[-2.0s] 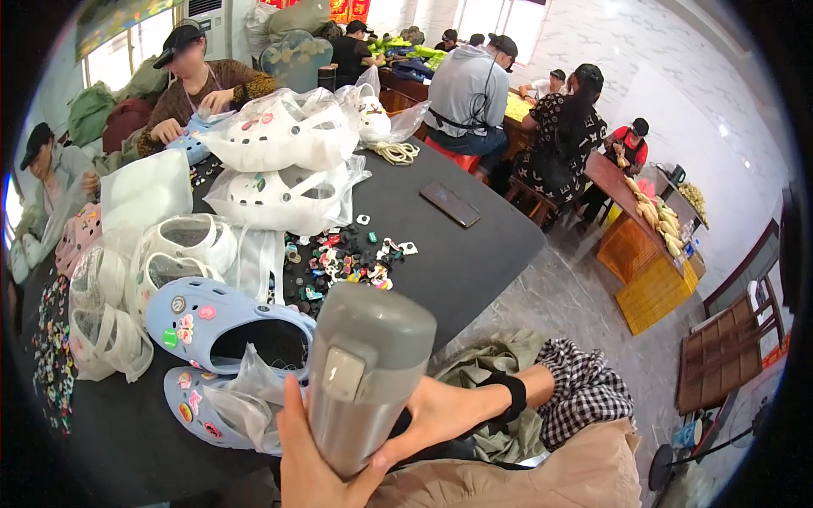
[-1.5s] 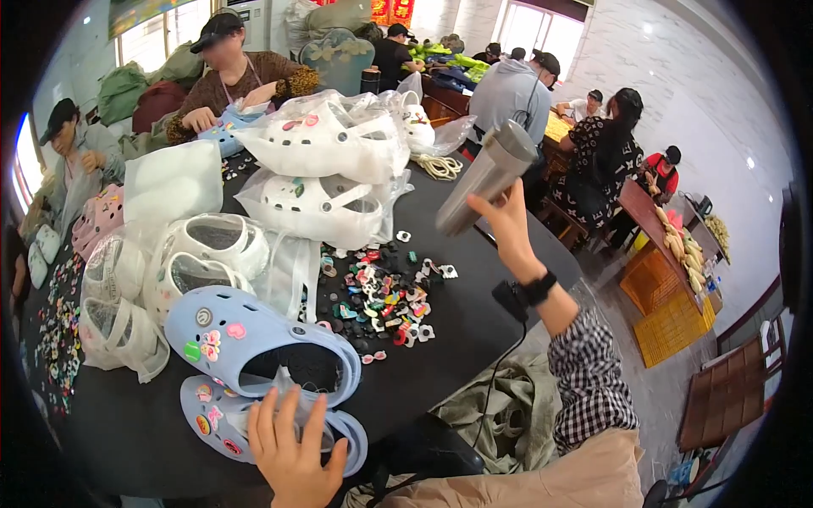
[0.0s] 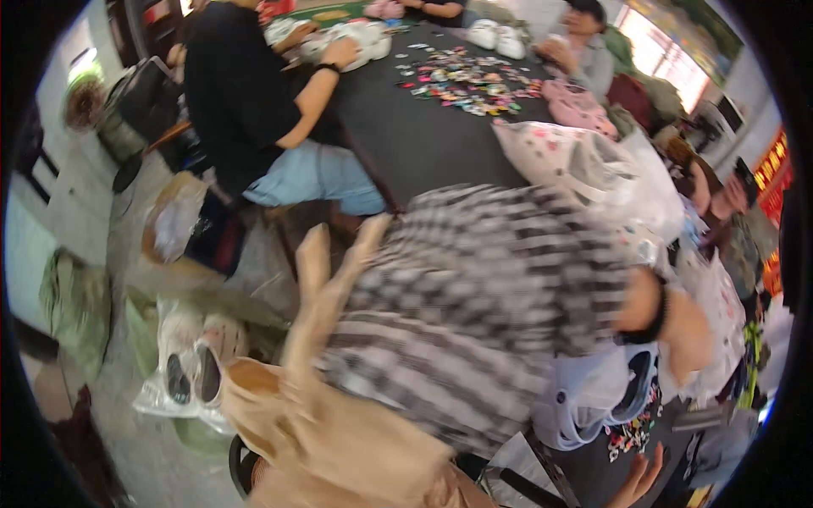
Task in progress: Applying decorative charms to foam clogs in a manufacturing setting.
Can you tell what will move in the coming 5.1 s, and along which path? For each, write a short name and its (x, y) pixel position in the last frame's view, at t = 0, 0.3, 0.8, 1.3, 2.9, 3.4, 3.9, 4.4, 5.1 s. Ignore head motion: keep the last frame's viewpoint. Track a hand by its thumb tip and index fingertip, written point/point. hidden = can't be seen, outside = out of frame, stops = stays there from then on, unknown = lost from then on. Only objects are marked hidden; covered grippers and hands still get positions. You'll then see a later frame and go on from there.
blue clog with rainbow and bow charms: (572, 409) (572, 409) (572, 409) (556, 358) (532, 338) (579, 352) (538, 344) stops
blue clog with tennis ball charm: (631, 385) (631, 385) (631, 385) (637, 340) (607, 392) (609, 402) (595, 408) (609, 398) (612, 401)
left hand: (652, 379)/(655, 363) (671, 364)/(672, 348) (684, 365)/(686, 353) (533, 471)/(570, 452) (477, 375)/(518, 310) (540, 413)/(569, 352) (507, 448)/(538, 435) (515, 447)/(540, 433) (514, 443)/(536, 433)
right hand: (646, 459)/(660, 444) (635, 470)/(646, 458) (619, 459)/(625, 446) (583, 430)/(605, 398) (553, 456)/(588, 417) (547, 464)/(588, 432) (610, 426)/(629, 397) (596, 412)/(610, 389) (601, 418)/(613, 403)

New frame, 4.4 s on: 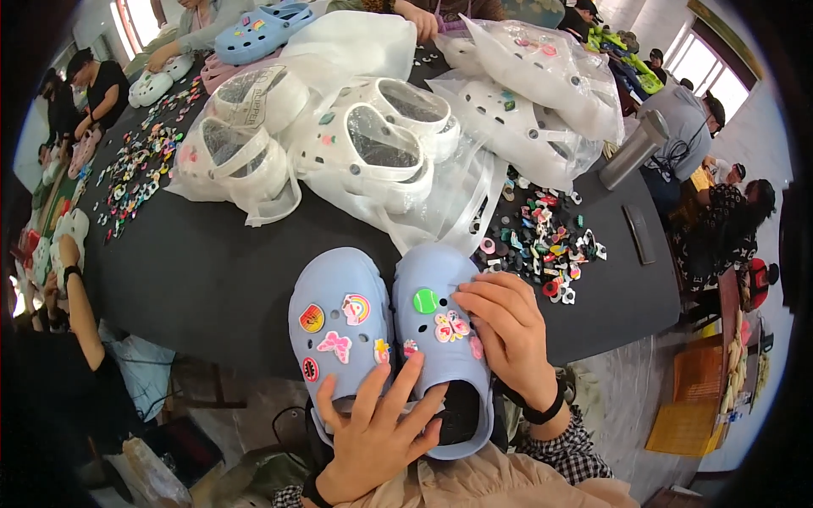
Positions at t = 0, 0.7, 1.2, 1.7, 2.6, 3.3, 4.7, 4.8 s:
blue clog with rainbow and bow charms: (340, 335) (342, 336) (346, 337) (349, 337) (343, 335) (329, 355) (341, 327) (339, 327)
blue clog with tennis ball charm: (441, 343) (448, 341) (446, 340) (441, 342) (444, 343) (447, 390) (454, 340) (453, 339)
left hand: (433, 421)/(438, 394) (425, 422)/(435, 398) (433, 422)/(439, 398) (443, 417)/(446, 395) (432, 416)/(438, 393) (431, 412)/(437, 389) (426, 405)/(430, 380) (426, 406)/(429, 381)
right hand: (478, 317)/(461, 295) (490, 316)/(482, 299) (478, 362)/(479, 335) (468, 361)/(488, 356) (563, 275)/(561, 243) (353, 359)/(323, 337) (543, 190)/(538, 171) (539, 196)/(534, 177)

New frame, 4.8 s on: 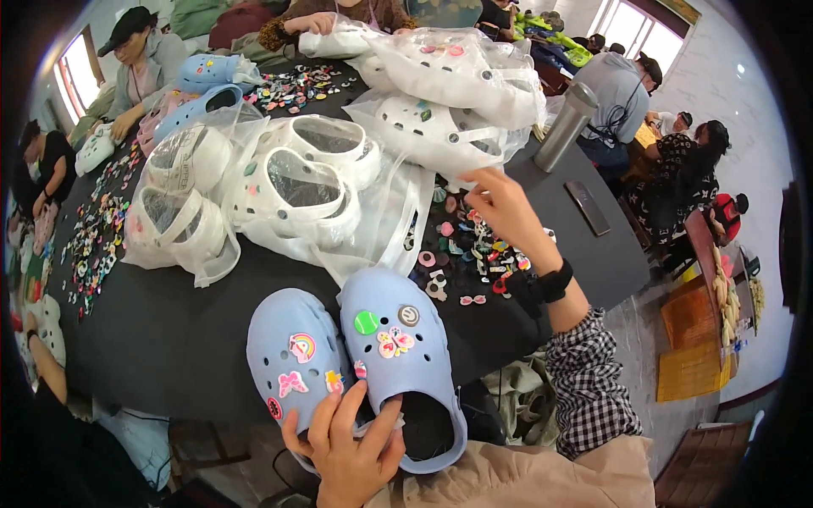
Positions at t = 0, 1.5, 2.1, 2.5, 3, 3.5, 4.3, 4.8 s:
black and white star charm: hidden hidden (479, 219) (453, 358) (432, 363) (416, 373) (402, 370) (415, 353)
left hand: (397, 426)/(393, 402) (395, 434)/(386, 411) (396, 433)/(390, 410) (392, 434)/(389, 411) (390, 436)/(391, 414) (395, 436)/(393, 415) (393, 434)/(377, 413) (389, 436)/(364, 404)
right hand: (470, 197)/(461, 180) (475, 230)/(478, 221) (484, 227)/(475, 217) (455, 369)/(450, 352) (444, 363)/(435, 345) (432, 374)/(426, 361) (418, 367)/(346, 270) (459, 325)/(450, 274)

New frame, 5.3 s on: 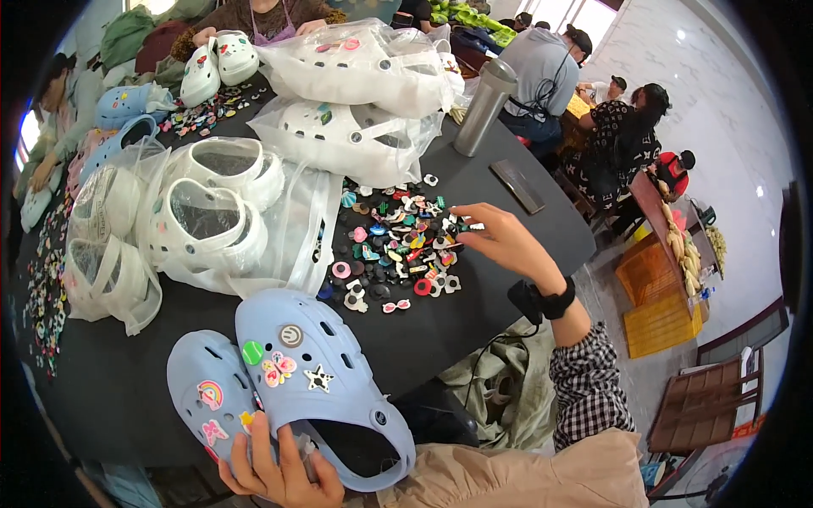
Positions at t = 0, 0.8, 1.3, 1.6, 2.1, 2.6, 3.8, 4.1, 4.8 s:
right hand: (461, 235)/(455, 212) (397, 215)/(380, 197) (436, 226)/(416, 210) (460, 240)/(450, 223) (414, 255)/(405, 233) (452, 228)/(434, 218) (415, 250)/(411, 244) (438, 246)/(435, 238) (436, 239)/(425, 221)

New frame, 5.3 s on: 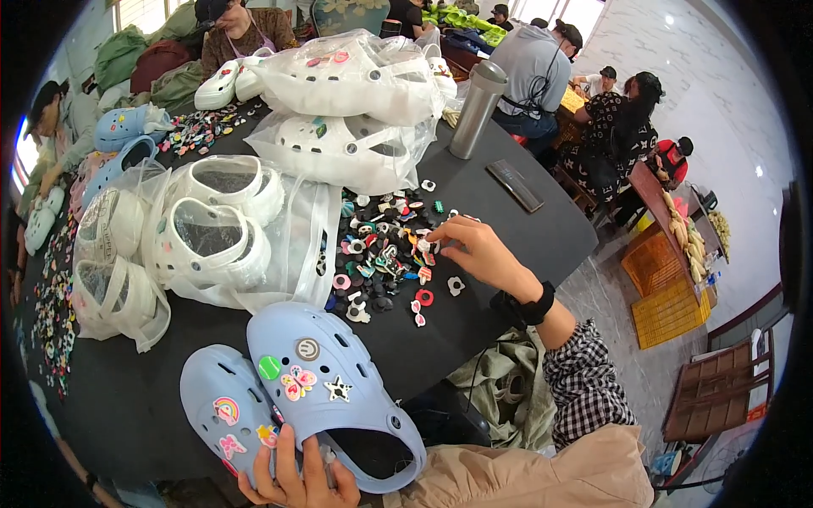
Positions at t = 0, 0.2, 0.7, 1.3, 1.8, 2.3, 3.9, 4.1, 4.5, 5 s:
blue clog with rainbow and bow charms: (229, 415) (229, 416) (229, 417) (230, 417) (231, 418) (233, 418) (260, 422) (266, 429) (273, 424) (266, 423)
blue clog with tennis ball charm: (330, 392) (330, 392) (330, 392) (332, 394) (331, 394) (332, 391) (347, 409) (353, 408) (349, 402) (332, 392)
teal and yellow charm: hidden hidden hidden hidden hidden hidden (202, 420) (212, 425) (221, 417) (230, 408)
left hand: (336, 461)/(311, 436) (336, 461)/(310, 436) (336, 461)/(311, 437) (335, 460)/(313, 439) (335, 461)/(314, 438) (339, 461)/(319, 437) (352, 446)/(338, 422) (356, 442)/(341, 418) (360, 440)/(342, 410) (354, 441)/(340, 416)
right hand: (446, 253)/(432, 238) (447, 248)/(432, 235) (416, 275)/(407, 256) (421, 247)/(426, 231) (428, 263)/(435, 254) (437, 252)/(437, 249) (223, 407)/(211, 405) (213, 414)/(215, 411) (218, 396)/(221, 392) (227, 400)/(208, 385)

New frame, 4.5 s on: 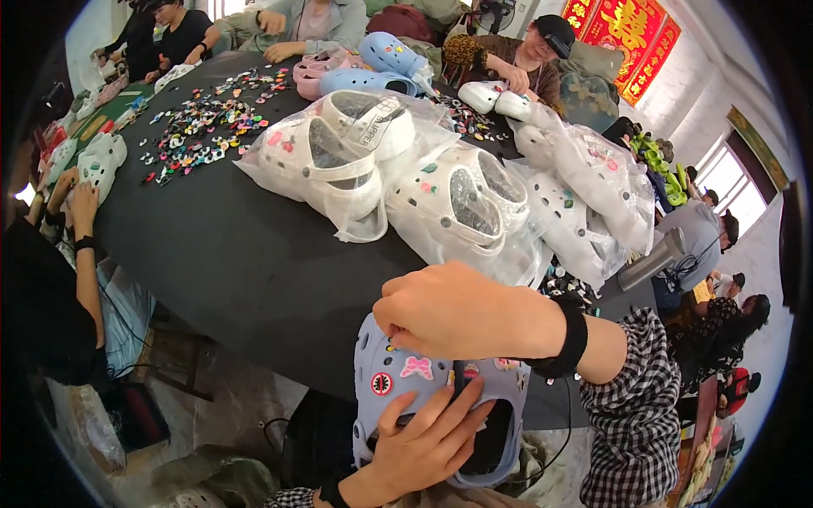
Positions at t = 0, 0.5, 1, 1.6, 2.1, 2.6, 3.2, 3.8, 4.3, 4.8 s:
blue clog with rainbow and bow charms: (404, 378) (402, 372) (406, 372) (408, 368) (422, 367) (431, 371) (350, 328) (155, 212) (145, 209) (152, 212)
blue clog with tennis ball charm: (492, 400) (491, 384) (492, 381) (496, 379) (493, 386) (492, 387) (412, 363) (194, 246) (198, 236) (202, 246)
left hand: (469, 434)/(483, 403) (471, 431)/(483, 405) (470, 432)/(485, 406) (473, 431)/(481, 410) (473, 432)/(485, 410) (465, 452)/(454, 403) (336, 398)/(336, 350) (146, 255)/(146, 221) (157, 249)/(150, 193) (381, 202)/(386, 147)
right hand: (401, 327)/(401, 326) (396, 335)/(377, 310) (406, 347)/(384, 305) (454, 316)/(447, 287) (502, 449)/(529, 380) (485, 452)/(519, 375) (437, 461)/(448, 387) (482, 397)/(483, 373) (496, 386)/(493, 371) (489, 388)/(487, 372)

